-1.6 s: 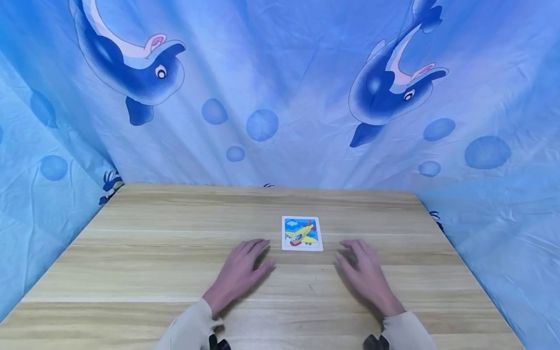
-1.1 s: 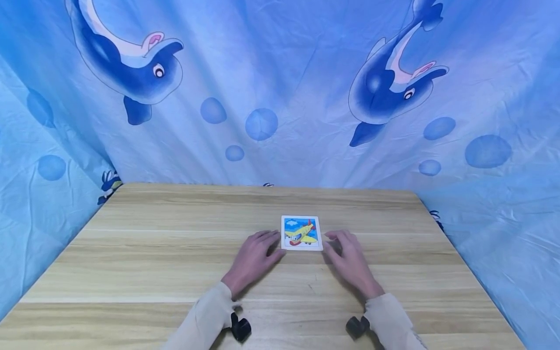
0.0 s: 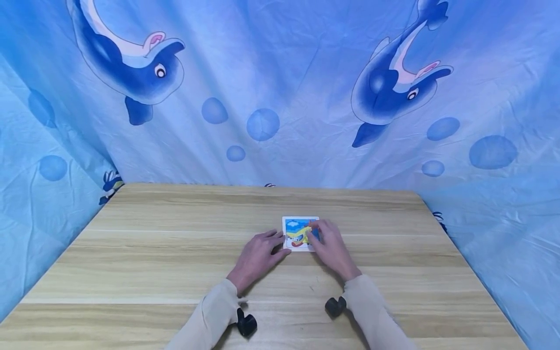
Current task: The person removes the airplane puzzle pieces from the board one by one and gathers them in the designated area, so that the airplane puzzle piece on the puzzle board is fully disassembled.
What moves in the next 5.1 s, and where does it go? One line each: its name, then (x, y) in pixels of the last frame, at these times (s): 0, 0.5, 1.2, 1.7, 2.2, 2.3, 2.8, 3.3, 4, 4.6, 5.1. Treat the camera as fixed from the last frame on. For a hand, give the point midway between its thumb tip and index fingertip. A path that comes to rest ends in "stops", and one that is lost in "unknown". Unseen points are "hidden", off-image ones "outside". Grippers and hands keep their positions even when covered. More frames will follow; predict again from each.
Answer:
right hand: (303, 231) (289, 226) (282, 223) (282, 223) (282, 224) (282, 224) (282, 223) stops

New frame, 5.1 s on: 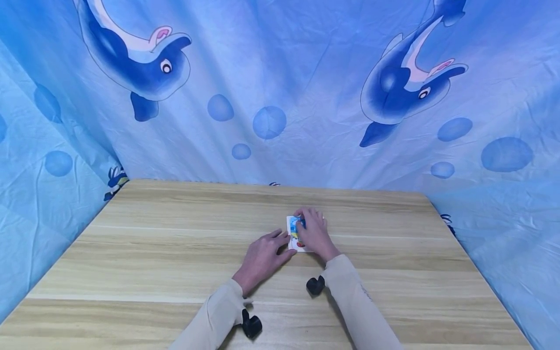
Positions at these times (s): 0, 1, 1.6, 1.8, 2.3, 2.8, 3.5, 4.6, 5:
blue puzzle piece with white cloud: (296, 223) (295, 222) (295, 221) (296, 221) (311, 219) (327, 222) (342, 230) stops
right hand: (291, 220) (289, 221) (291, 220) (293, 220) (308, 219) (324, 223) (340, 230) stops

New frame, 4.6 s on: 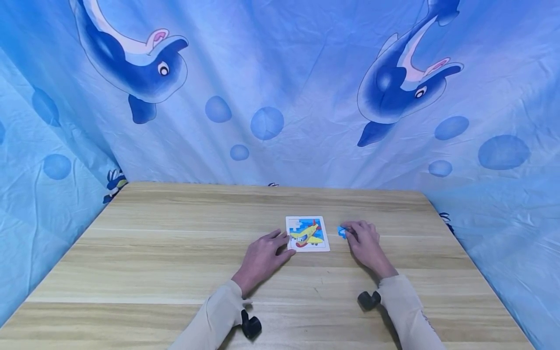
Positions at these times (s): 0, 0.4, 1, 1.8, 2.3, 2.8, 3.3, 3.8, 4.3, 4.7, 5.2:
right hand: (341, 231) (343, 229) (338, 224) (307, 224) (298, 224) stops

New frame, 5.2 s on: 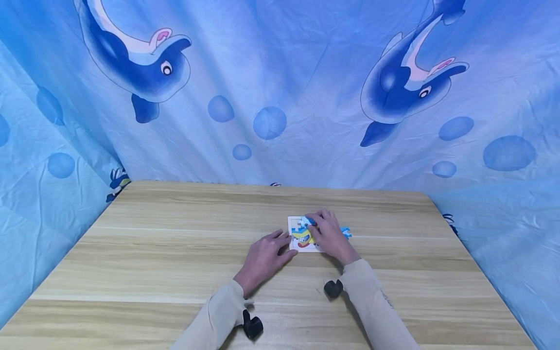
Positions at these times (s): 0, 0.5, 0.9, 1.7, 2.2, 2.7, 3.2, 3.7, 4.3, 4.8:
blue sky puzzle piece: (309, 221) (317, 222) (328, 224) (353, 229) (364, 232) stops
right hand: (302, 222) (311, 224) (323, 226) (350, 231) (364, 233) (367, 235) (366, 235) (367, 234) (344, 228) (321, 226)

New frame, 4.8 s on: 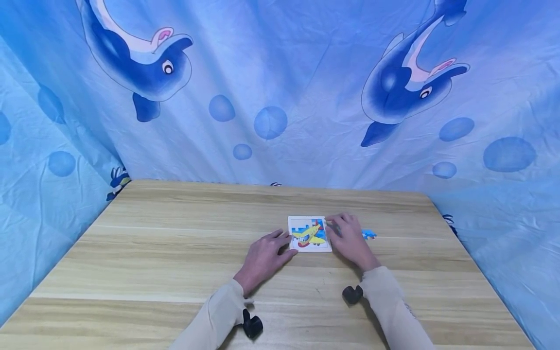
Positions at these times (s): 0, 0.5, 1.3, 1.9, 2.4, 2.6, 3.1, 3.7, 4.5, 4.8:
puzzle piece with red and yellow airplane tail: (318, 225) (318, 225) (317, 224) (317, 223) (317, 222) (317, 222) (316, 223) (327, 223) (354, 228) (363, 229)
right hand: (321, 226) (316, 225) (317, 223) (317, 222) (316, 220) (316, 220) (315, 220) (328, 220) (355, 224) (364, 225)

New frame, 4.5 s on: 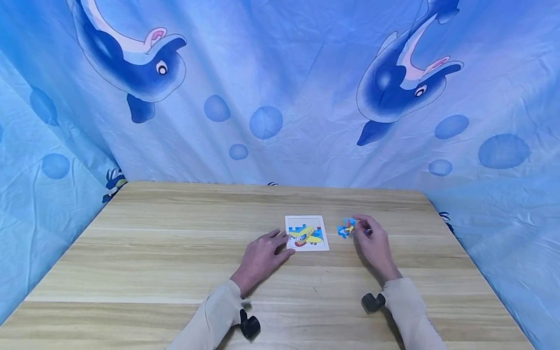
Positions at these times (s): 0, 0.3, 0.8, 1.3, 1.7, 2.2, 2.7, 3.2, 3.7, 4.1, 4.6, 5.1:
puzzle piece with red and yellow airplane tail: (351, 227) (359, 227) (379, 230) (387, 234) stops
right hand: (351, 223) (361, 224) (381, 228) (391, 232) (391, 232) (390, 233) (393, 229) (371, 226) (342, 224) (319, 227) (295, 232) (291, 233)

